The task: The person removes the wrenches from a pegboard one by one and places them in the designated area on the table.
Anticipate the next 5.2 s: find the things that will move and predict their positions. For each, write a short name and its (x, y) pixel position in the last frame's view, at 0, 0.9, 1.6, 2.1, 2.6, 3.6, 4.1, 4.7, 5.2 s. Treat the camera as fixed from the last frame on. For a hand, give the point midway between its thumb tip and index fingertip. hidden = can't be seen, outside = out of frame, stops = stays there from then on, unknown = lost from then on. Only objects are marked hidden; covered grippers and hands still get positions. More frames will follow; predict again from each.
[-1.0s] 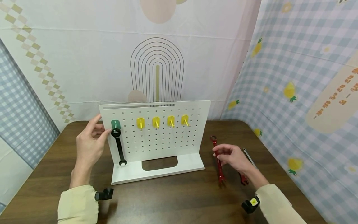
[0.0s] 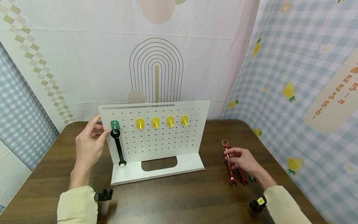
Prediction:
right hand: (227, 156) (227, 158) (227, 159) (226, 160) (227, 160) (200, 150) (192, 150) (179, 150) (169, 152)

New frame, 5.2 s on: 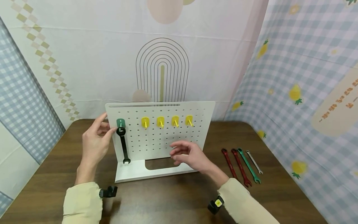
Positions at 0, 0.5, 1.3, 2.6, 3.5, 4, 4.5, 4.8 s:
right hand: (173, 152) (165, 153) (153, 154) (137, 152) (131, 149) (127, 150) (123, 151) (123, 151)

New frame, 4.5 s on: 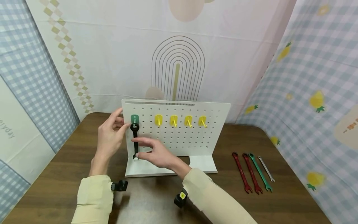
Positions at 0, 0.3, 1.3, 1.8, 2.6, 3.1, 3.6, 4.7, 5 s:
black combination wrench: (136, 142) (136, 143) (136, 150) (137, 152) (138, 152) (146, 153) (154, 156) (171, 157) (173, 158)
right hand: (135, 147) (135, 147) (136, 151) (136, 151) (138, 151) (146, 151) (154, 154) (171, 154) (173, 153)

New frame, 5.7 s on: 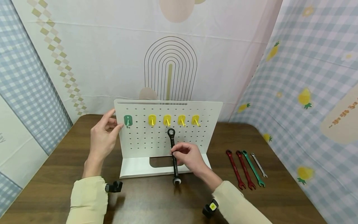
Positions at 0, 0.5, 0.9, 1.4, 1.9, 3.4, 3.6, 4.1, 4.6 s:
black combination wrench: (174, 157) (177, 157) (181, 157) (184, 157) (188, 158) (201, 159) (202, 159) (205, 159) (209, 160)
right hand: (174, 152) (177, 153) (180, 153) (184, 153) (188, 155) (200, 155) (202, 155) (204, 154) (208, 154)

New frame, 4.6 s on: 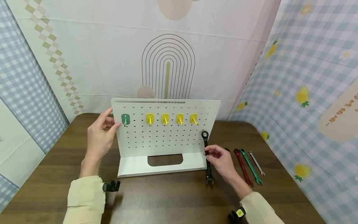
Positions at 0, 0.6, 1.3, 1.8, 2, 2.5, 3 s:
black combination wrench: (208, 158) (212, 159) (218, 161) (219, 165) stops
right hand: (206, 153) (211, 154) (217, 155) (218, 160) stops

